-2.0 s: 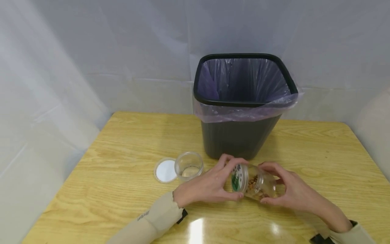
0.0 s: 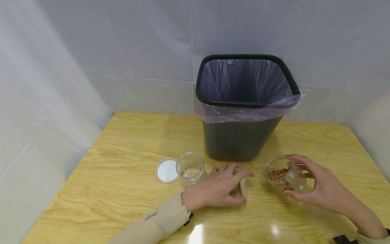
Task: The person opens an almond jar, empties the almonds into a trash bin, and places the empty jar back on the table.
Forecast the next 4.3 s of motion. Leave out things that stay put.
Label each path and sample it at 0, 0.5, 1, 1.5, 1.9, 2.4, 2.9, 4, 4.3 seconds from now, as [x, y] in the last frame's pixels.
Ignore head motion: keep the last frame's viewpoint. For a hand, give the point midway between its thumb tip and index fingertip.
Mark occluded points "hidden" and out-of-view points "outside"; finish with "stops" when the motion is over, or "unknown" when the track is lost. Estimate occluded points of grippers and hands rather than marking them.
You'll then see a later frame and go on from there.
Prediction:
clear plastic almond jar: [285, 176] [287, 175] [289, 174] [291, 172] [292, 170] [292, 169] [292, 169] [290, 169] hidden
left hand: [244, 183] [240, 185] [237, 188] [241, 188] [246, 189] [249, 185] [245, 176] [217, 120] unknown
right hand: [277, 172] [279, 172] [281, 171] [285, 170] stops

